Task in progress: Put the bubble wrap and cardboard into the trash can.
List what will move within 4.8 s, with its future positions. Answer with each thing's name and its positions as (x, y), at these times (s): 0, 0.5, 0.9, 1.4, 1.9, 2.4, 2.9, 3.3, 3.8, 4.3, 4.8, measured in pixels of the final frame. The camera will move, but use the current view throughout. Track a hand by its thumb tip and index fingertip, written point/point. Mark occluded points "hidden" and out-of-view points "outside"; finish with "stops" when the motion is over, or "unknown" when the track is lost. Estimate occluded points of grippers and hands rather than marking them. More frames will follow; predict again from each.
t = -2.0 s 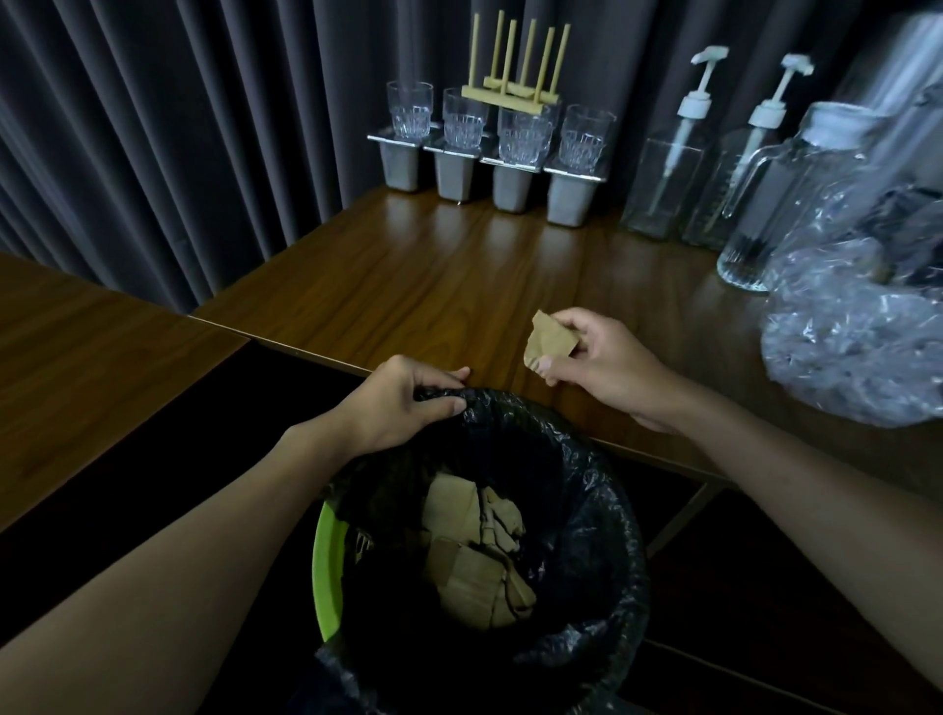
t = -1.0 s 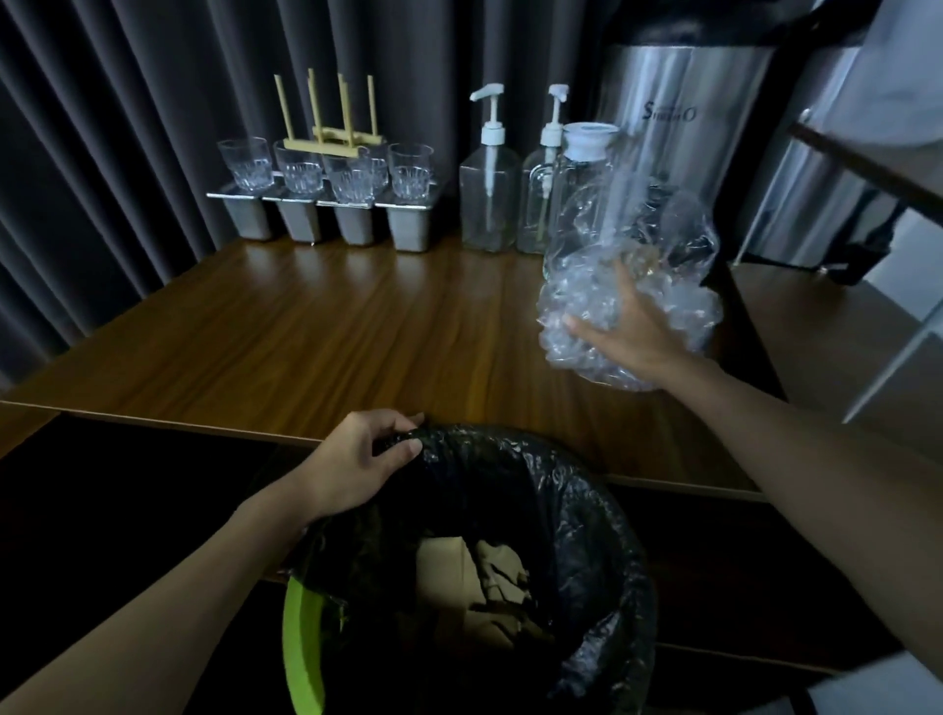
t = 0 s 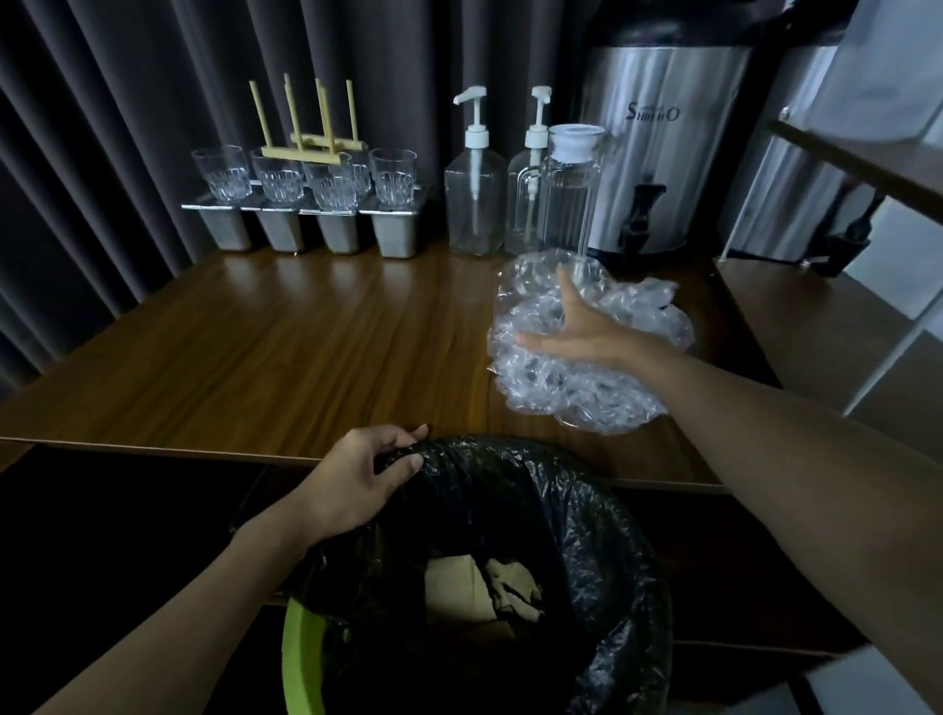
green trash can with black liner: (477, 593) (478, 603) (472, 614) (448, 656) (438, 670) (438, 658) (445, 648) stops
clear bubble wrap: (586, 346) (595, 368) (568, 372) (478, 636) (429, 685) (429, 685) (429, 685) (463, 692) (450, 671) (441, 637) (444, 636)
torn printed cardboard piece: hidden hidden hidden (454, 441) (425, 449) (453, 439) (456, 549) (422, 588) (425, 572) (405, 557) (416, 551)
right hand: (511, 341)/(560, 264) (527, 394)/(565, 375) (549, 348)/(537, 255) (484, 626)/(414, 599) (434, 507)/(429, 474) (462, 452)/(487, 368) (482, 542)/(461, 521) (429, 627)/(421, 539) (542, 701)/(461, 592) (444, 598)/(446, 555) (369, 638)/(407, 544)

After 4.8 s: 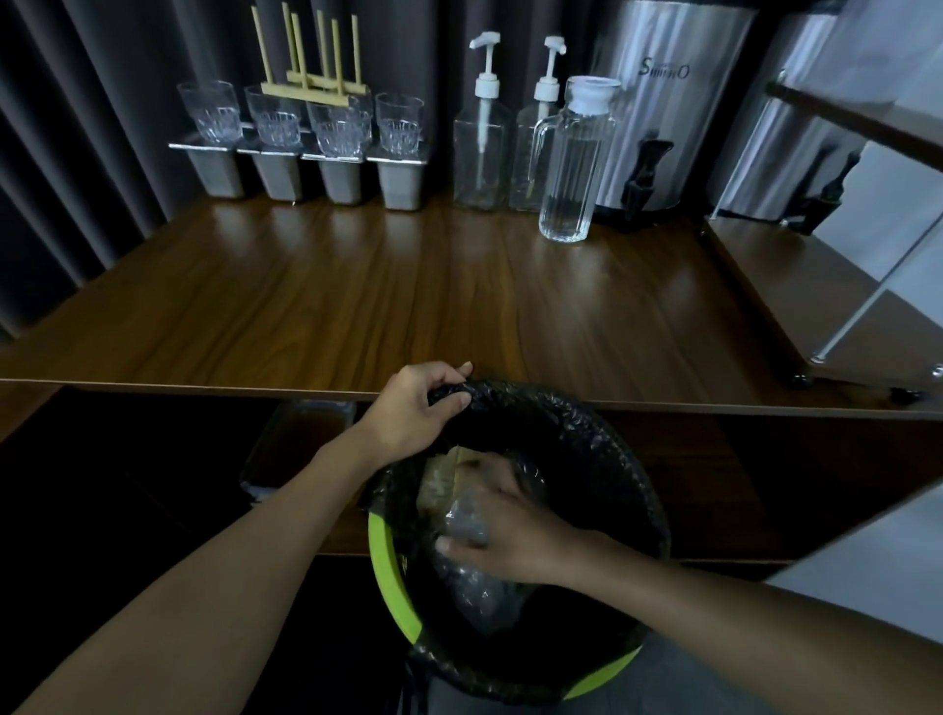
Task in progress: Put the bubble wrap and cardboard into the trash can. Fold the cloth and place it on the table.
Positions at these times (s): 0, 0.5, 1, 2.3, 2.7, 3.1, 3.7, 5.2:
green trash can with black liner: (516, 541) (516, 543) (483, 577) (272, 666) (270, 661) (268, 663) (135, 606) (135, 606)
clear bubble wrap: (483, 553) (495, 558) (287, 660) (287, 660) (287, 660) (287, 660) (287, 660) hidden
torn printed cardboard piece: (448, 484) (450, 491) (230, 649) (230, 649) (230, 649) (230, 649) (230, 649) hidden
left hand: (464, 398)/(472, 396) (461, 400)/(468, 396) (396, 432)/(405, 428) outside outside outside outside outside
right hand: (435, 547)/(451, 471) (460, 537)/(469, 454) (527, 443)/(517, 406) (348, 571)/(331, 534) (334, 576)/(314, 529) (340, 586)/(316, 529) (117, 541)/(74, 510) outside

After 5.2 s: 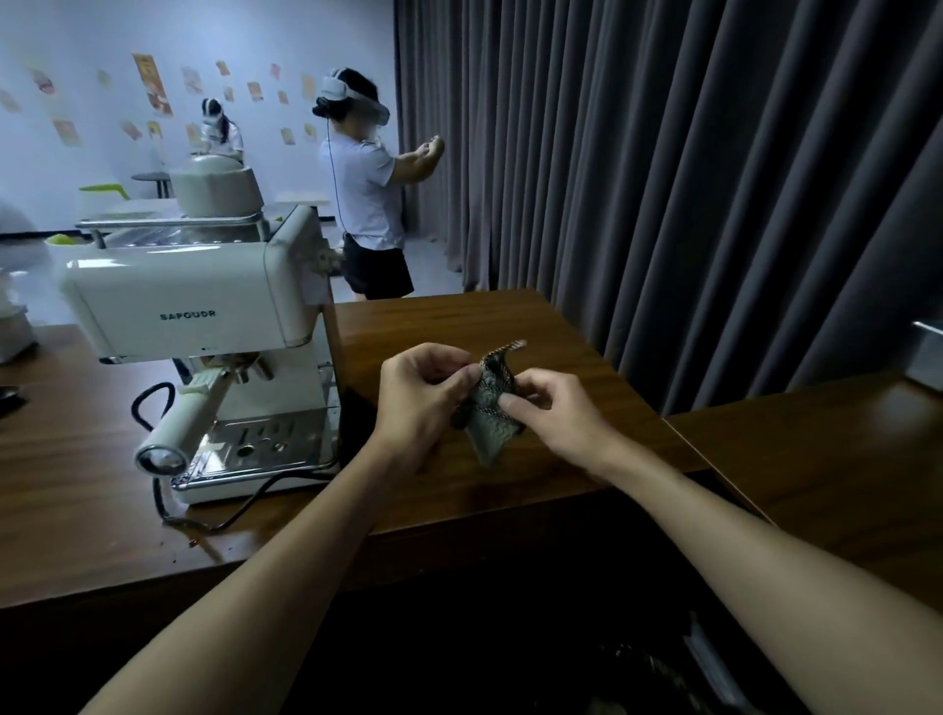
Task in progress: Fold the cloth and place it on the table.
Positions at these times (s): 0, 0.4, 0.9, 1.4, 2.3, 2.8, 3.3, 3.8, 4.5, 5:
green cloth: (491, 405) (503, 424) (547, 435) (570, 421) (603, 402) (604, 407) (651, 408) (633, 409) (606, 409) (575, 409)
left hand: (479, 371)/(469, 365) (508, 378)/(493, 377) (523, 388)/(507, 347) (542, 389)/(544, 391) (568, 354)/(571, 326) (553, 335)/(572, 340) (640, 404)/(614, 356) (600, 347)/(594, 352) (579, 319)/(583, 323) (549, 320)/(552, 288)
right hand: (498, 398)/(493, 394) (522, 423)/(526, 406) (553, 377)/(549, 369) (584, 379)/(589, 373) (643, 312)/(639, 302) (643, 320)/(634, 315) (630, 312)/(653, 324) (655, 309)/(672, 324) (655, 330)/(649, 323) (639, 336)/(632, 327)

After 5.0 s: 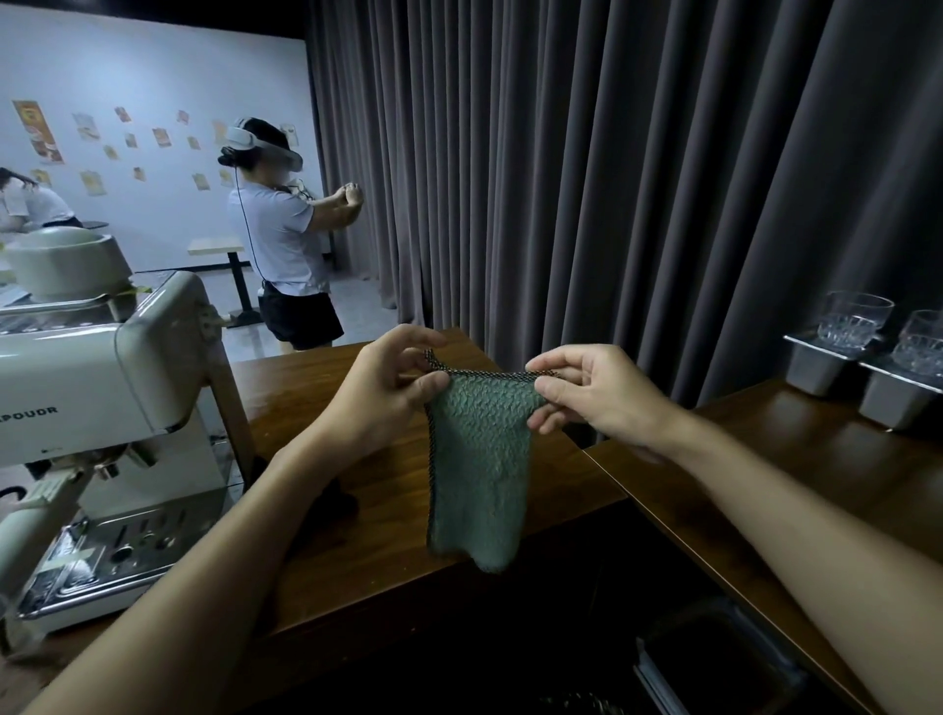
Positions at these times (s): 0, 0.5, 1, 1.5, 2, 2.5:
green cloth: (480, 464) (464, 441) (461, 489) (465, 494) (418, 528) (394, 540)
left hand: (446, 376)/(446, 344) (425, 423)/(435, 407) (434, 445)/(435, 438) (452, 505)/(455, 469) (406, 547)/(403, 501) (372, 567)/(369, 517)
right hand: (535, 383)/(527, 375) (509, 434)/(503, 434) (498, 446)/(492, 444) (477, 501)/(473, 466) (429, 536)/(421, 499) (406, 553)/(400, 510)

